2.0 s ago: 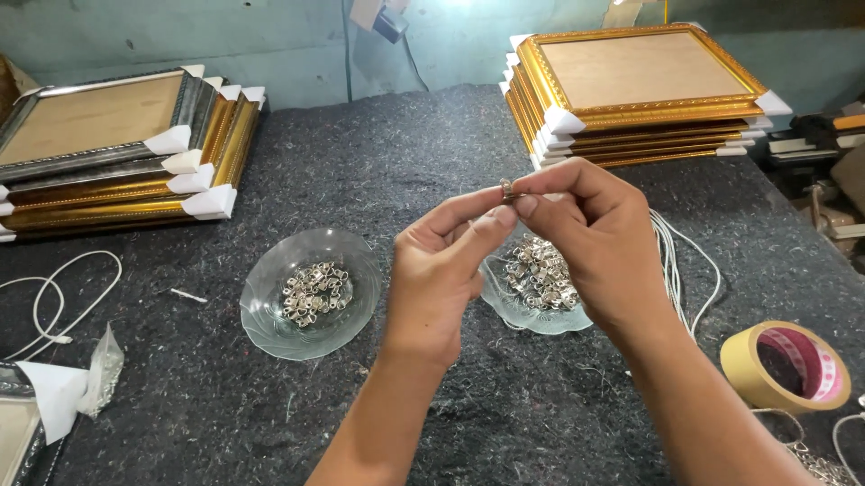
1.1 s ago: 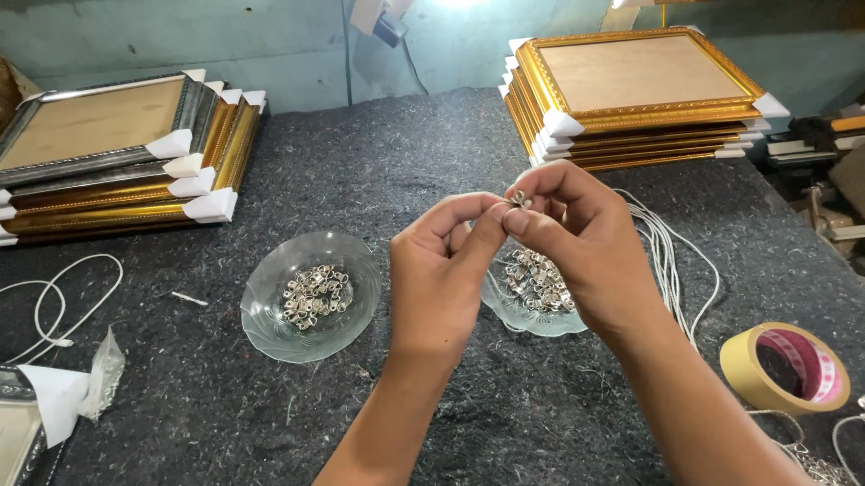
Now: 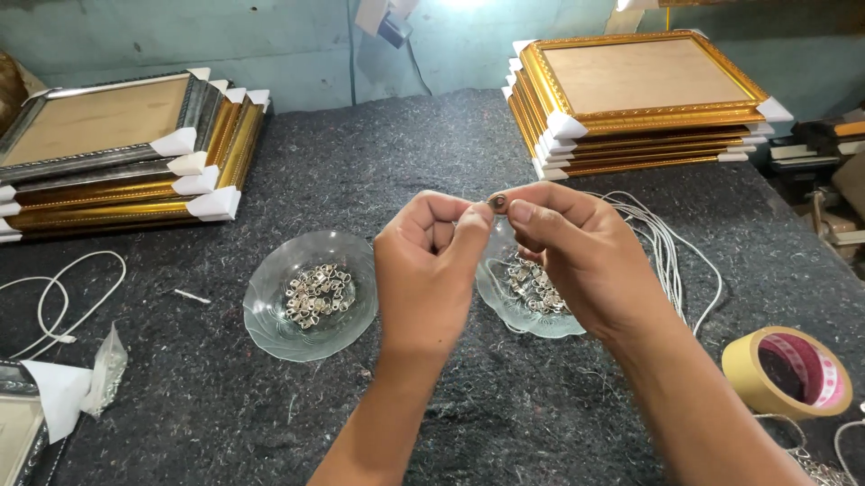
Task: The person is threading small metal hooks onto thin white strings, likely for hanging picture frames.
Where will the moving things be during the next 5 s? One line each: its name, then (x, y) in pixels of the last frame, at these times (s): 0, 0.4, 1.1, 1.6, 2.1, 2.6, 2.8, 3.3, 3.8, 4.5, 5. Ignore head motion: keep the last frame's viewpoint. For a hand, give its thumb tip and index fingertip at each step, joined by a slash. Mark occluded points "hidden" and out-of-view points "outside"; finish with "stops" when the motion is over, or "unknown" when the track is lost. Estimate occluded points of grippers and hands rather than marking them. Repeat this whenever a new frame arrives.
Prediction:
small metal hanger clip with ring: (497, 204) (501, 210) (520, 207) (525, 217) (527, 218) (531, 226) (535, 225) (519, 214) (514, 210) (493, 203) (501, 206)
left hand: (484, 205)/(479, 228) (489, 212)/(485, 235) (507, 213)/(511, 207) (512, 218)/(519, 209) (514, 218)/(522, 203) (518, 233)/(514, 247) (521, 236)/(519, 248) (508, 220)/(505, 238) (509, 215)/(509, 236) (479, 209)/(481, 208) (495, 217)/(494, 211)
right hand: (514, 211)/(506, 207) (512, 218)/(505, 216) (526, 212)/(524, 214) (528, 222)/(537, 242) (536, 223)/(568, 256) (541, 227)/(571, 260) (545, 227)/(570, 263) (550, 213)/(530, 214) (528, 199)/(518, 215) (504, 208)/(485, 202) (515, 210)/(497, 203)

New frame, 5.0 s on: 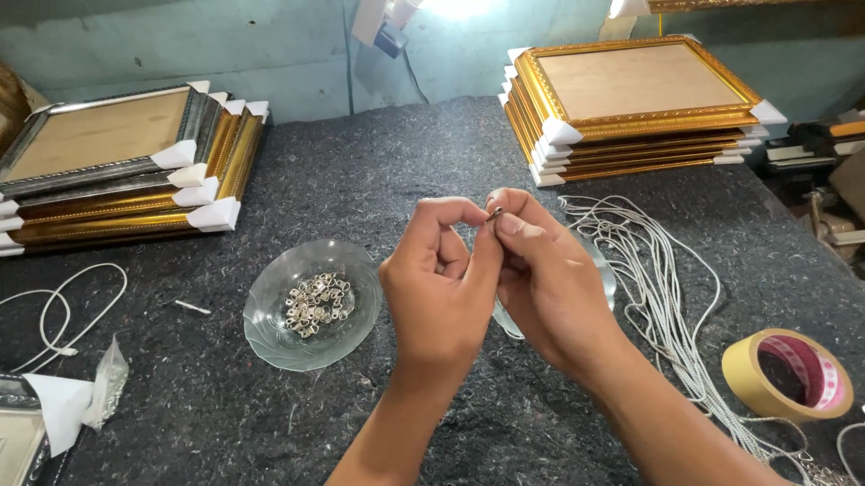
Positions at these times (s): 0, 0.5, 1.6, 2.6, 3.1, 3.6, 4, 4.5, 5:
small metal hanger clip with ring: (495, 215) (506, 215) (488, 211) (246, 236) hidden hidden hidden hidden hidden
left hand: (489, 226)/(487, 220) (491, 235)/(507, 226) (471, 214)/(490, 216) (238, 234)/(241, 236) (205, 222)/(235, 222) (260, 214)/(286, 212) (401, 224)/(412, 240) (476, 262)/(477, 253) (484, 262)/(484, 259)
right hand: (508, 218)/(490, 211) (515, 219)/(501, 216) (553, 182)/(522, 203) (576, 183)/(573, 194) (582, 195)/(589, 198) unknown

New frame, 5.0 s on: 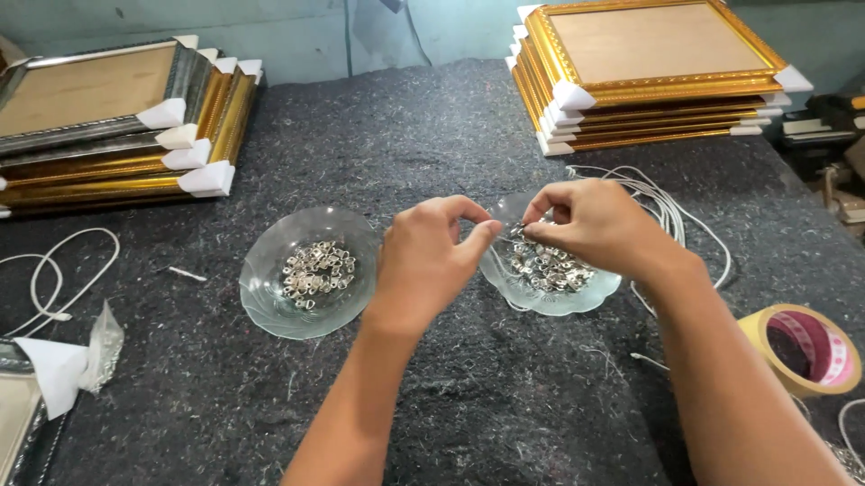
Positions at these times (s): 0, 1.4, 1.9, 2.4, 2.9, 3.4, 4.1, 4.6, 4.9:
small metal hanger clip: (518, 231) (495, 194) (498, 195) (499, 197) (499, 185) (508, 183) stops
small metal D-ring: hidden hidden hidden hidden hidden (538, 177) (518, 189) (512, 190) (503, 188)
left hand: (488, 229)/(489, 226) (482, 196)/(487, 204) (484, 198)/(487, 207) (483, 200)/(487, 209) (480, 189)/(489, 194) (490, 192)/(500, 194) (490, 191)/(504, 198) (488, 179)/(514, 194) (483, 180)/(508, 197)
right hand: (528, 235)/(535, 232) (531, 258)/(539, 257) (531, 248)/(538, 257) (526, 252)/(542, 254) (532, 181)/(524, 170) (540, 173)/(535, 166) (527, 187)/(520, 173) (517, 191)/(510, 173) (515, 202)/(520, 162)

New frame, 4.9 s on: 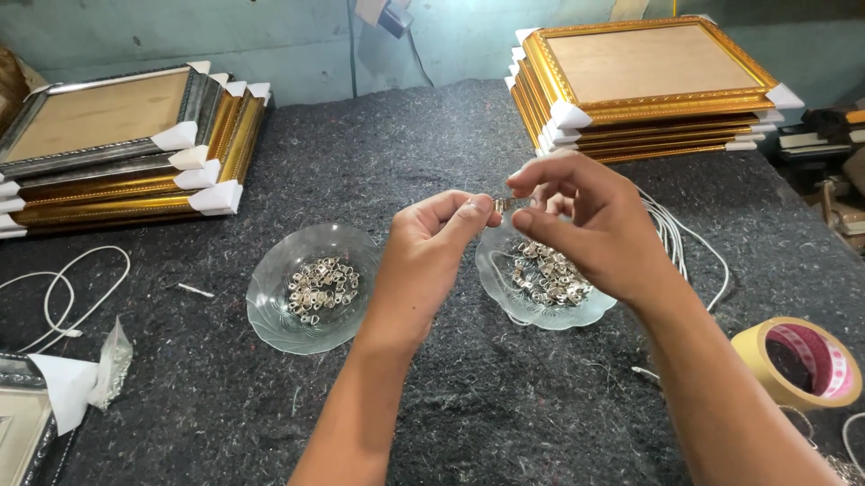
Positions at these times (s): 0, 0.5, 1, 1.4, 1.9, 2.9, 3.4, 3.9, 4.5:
small metal D-ring: (500, 207) (508, 190) (514, 188) (525, 191) hidden hidden hidden hidden hidden
left hand: (481, 199)/(506, 215) (510, 213)/(507, 198) (509, 203)/(508, 197) (514, 205)/(518, 198) (519, 204)/(518, 210) (494, 200)/(495, 181) (498, 203)/(502, 203) (498, 213)/(510, 215) (506, 205)/(524, 205)
right hand: (512, 219)/(517, 181) (524, 192)/(528, 193) (516, 216)/(517, 169) (515, 212)/(518, 190) (521, 200)/(523, 196) (506, 200)/(511, 190) (510, 207)/(498, 203) (516, 212)/(518, 245) (530, 208)/(532, 234)

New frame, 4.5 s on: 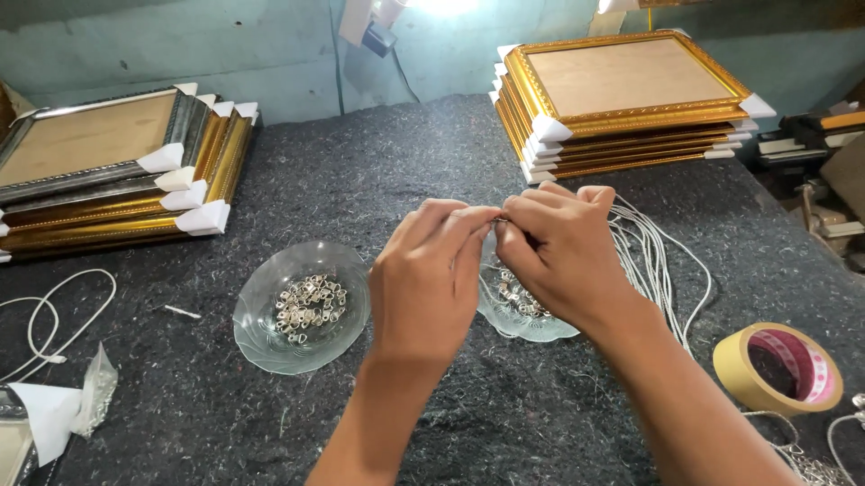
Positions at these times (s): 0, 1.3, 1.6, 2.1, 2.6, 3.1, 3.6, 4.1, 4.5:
small metal hanger clip: (499, 217) (477, 216) (489, 217) (484, 216) (487, 218) (434, 204) (219, 222) hidden hidden
left hand: (479, 221)/(498, 221) (459, 228)/(469, 242) (476, 227)/(480, 232) (471, 226)/(477, 233) (474, 233)/(478, 231) (432, 218)/(426, 209) (211, 229)/(217, 232) (161, 218)/(179, 209) (172, 211)/(200, 205)
right hand: (507, 222)/(510, 247) (502, 219)/(487, 218) (497, 217)/(493, 220) (507, 192)/(488, 218) (506, 186)/(497, 219) (503, 189)/(492, 213) (509, 194)/(499, 213) (519, 194)/(509, 215) (558, 166)/(552, 190)

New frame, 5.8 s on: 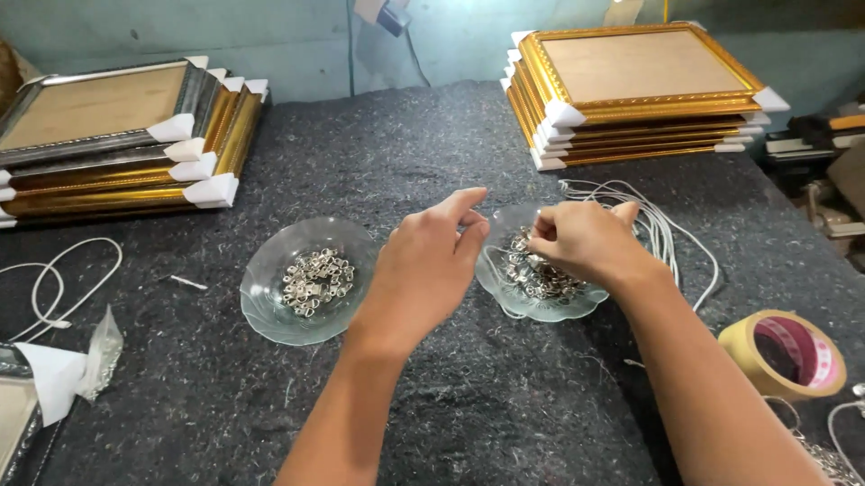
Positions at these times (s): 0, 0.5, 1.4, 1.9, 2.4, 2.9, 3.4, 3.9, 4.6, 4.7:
small metal hanger clip: hidden (507, 223) (507, 222) (512, 232) (515, 229) (492, 208) (495, 204) (502, 205) stops
small metal D-ring: hidden hidden hidden hidden hidden (520, 214) (508, 206) (506, 208) (504, 215) (503, 208)
left hand: (481, 230)/(487, 194) (499, 234)/(509, 212) (490, 232)/(498, 222) (494, 234)/(501, 223) (499, 232)/(503, 223) (474, 216)/(483, 205) (478, 210)/(480, 199) (484, 205)/(496, 200) (487, 202)/(469, 185) (485, 194)/(467, 183)
right hand: (531, 241)/(542, 249) (516, 235)/(513, 220) (519, 251)/(524, 253) (519, 255)/(528, 265) (516, 255)/(526, 262) (519, 217)/(525, 222) (511, 209)/(505, 192) (510, 211)/(503, 180) (507, 213)/(511, 199) (511, 209)/(516, 204)

